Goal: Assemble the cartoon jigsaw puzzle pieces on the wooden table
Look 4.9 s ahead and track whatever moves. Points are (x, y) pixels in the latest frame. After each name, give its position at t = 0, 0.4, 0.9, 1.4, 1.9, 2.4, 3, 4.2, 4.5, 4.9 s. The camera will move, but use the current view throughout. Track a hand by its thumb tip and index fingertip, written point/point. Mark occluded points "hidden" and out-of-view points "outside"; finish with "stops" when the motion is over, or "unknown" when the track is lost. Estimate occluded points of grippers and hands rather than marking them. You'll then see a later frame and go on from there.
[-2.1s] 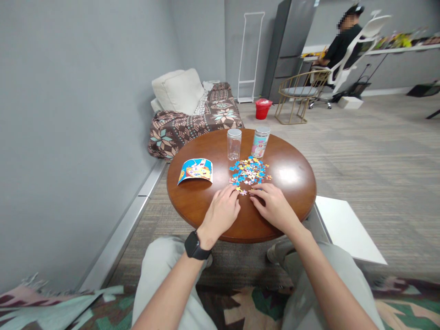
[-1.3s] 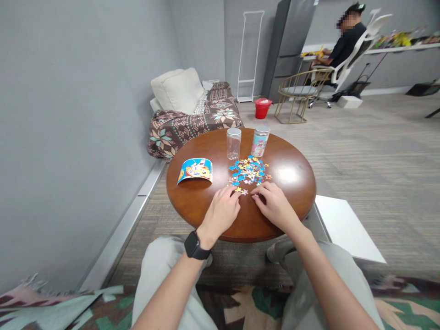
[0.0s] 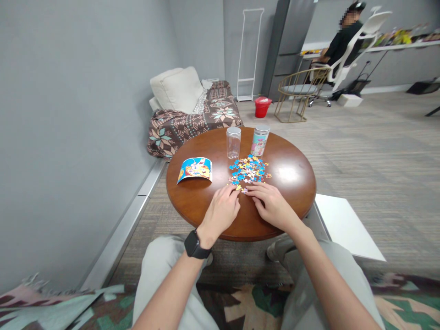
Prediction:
left hand: (236, 199)/(242, 194) (236, 199)/(242, 194) (236, 199)/(242, 193) (236, 199)/(243, 195) (236, 199)/(243, 193) (236, 200)/(243, 197) (241, 202)/(244, 203) (236, 198)/(242, 196) (236, 198)/(243, 190) (243, 201)/(250, 192)
right hand: (256, 197)/(244, 196) (254, 196)/(247, 197) (254, 197)/(246, 195) (254, 197)/(245, 195) (253, 196)/(245, 195) (253, 196)/(245, 195) (252, 196)/(251, 198) (254, 194)/(251, 194) (255, 191)/(251, 192) (266, 190)/(255, 190)

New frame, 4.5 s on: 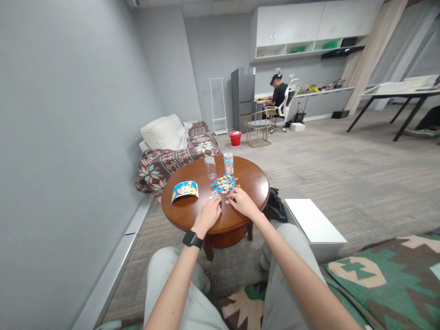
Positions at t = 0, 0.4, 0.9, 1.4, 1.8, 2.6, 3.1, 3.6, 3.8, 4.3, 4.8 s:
left hand: (218, 206)/(222, 200) (223, 207)/(227, 200) (222, 201)/(220, 197) (219, 190)/(219, 186) (225, 193)/(226, 187) (217, 192)/(220, 192) (220, 192)/(222, 192) (221, 192)/(223, 191) (220, 192)/(222, 193) (219, 192)/(222, 193) (216, 190)/(220, 190)
right hand: (230, 199)/(228, 200) (239, 197)/(232, 199) (237, 198)/(230, 199) (233, 198)/(233, 189) (230, 187)/(232, 180) (227, 188)/(224, 187) (228, 188)/(227, 189) (232, 187)/(227, 186) (230, 187)/(228, 188) (227, 188)/(222, 192) (226, 187)/(221, 186)

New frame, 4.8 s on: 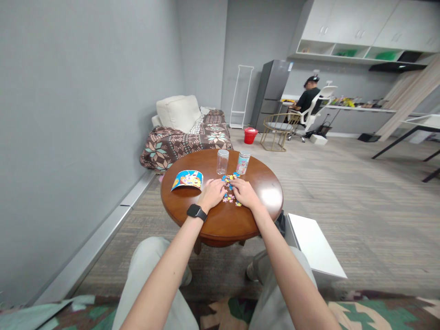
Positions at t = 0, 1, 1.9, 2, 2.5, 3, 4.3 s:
right hand: (234, 187)/(228, 184) (230, 188)/(226, 188) (232, 191)/(231, 191) (232, 191)/(231, 191) (233, 191)/(231, 190) (236, 189)/(233, 189) (246, 189)/(243, 181)

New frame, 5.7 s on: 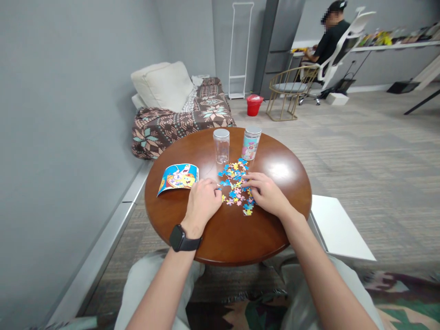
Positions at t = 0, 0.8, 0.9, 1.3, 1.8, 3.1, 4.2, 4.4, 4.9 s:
left hand: (214, 190)/(220, 192) (216, 190)/(223, 193) (216, 191)/(224, 191) (224, 196)/(236, 188) (227, 196)/(238, 191) (231, 197)/(232, 195) (227, 191)/(233, 192) stops

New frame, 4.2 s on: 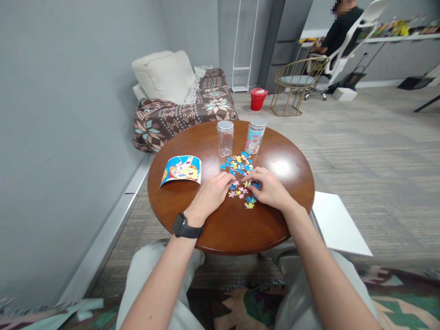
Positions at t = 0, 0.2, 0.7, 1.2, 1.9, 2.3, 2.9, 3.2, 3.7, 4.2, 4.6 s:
left hand: (230, 183)/(235, 185) (231, 183)/(234, 185) (231, 184)/(232, 186) (230, 185)/(234, 186) (236, 189)/(242, 189) (238, 191)/(244, 191) (236, 188)/(242, 186) (237, 189)/(241, 185) (242, 190)/(240, 186) stops
right hand: (250, 186)/(242, 184) (249, 185)/(242, 185) (248, 184)/(243, 186) (253, 185)/(242, 182) (249, 183)/(239, 181) (248, 183)/(241, 179) (247, 183)/(240, 177) (246, 187)/(239, 179) (242, 190)/(239, 185) stops

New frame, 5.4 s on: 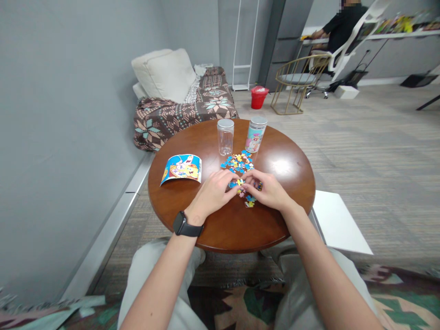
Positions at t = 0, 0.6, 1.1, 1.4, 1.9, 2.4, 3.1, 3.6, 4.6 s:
yellow and white puzzle piece: (240, 182) (239, 184) (239, 184) (239, 184) (239, 185) (239, 184) (239, 185) (237, 184) (219, 173)
left hand: (241, 187)/(239, 183) (238, 189)/(237, 185) (237, 189)/(237, 185) (236, 188)/(237, 186) (236, 187)/(237, 186) (237, 188)/(237, 185) (239, 188)/(237, 186) (234, 187)/(234, 186) (218, 177)/(216, 176)
right hand: (242, 186)/(241, 182) (241, 188)/(241, 185) (241, 188)/(242, 186) (242, 188)/(242, 186) (245, 186)/(242, 187) (240, 189)/(239, 185) (242, 189)/(239, 185) (245, 185)/(240, 185) (250, 192)/(249, 204)

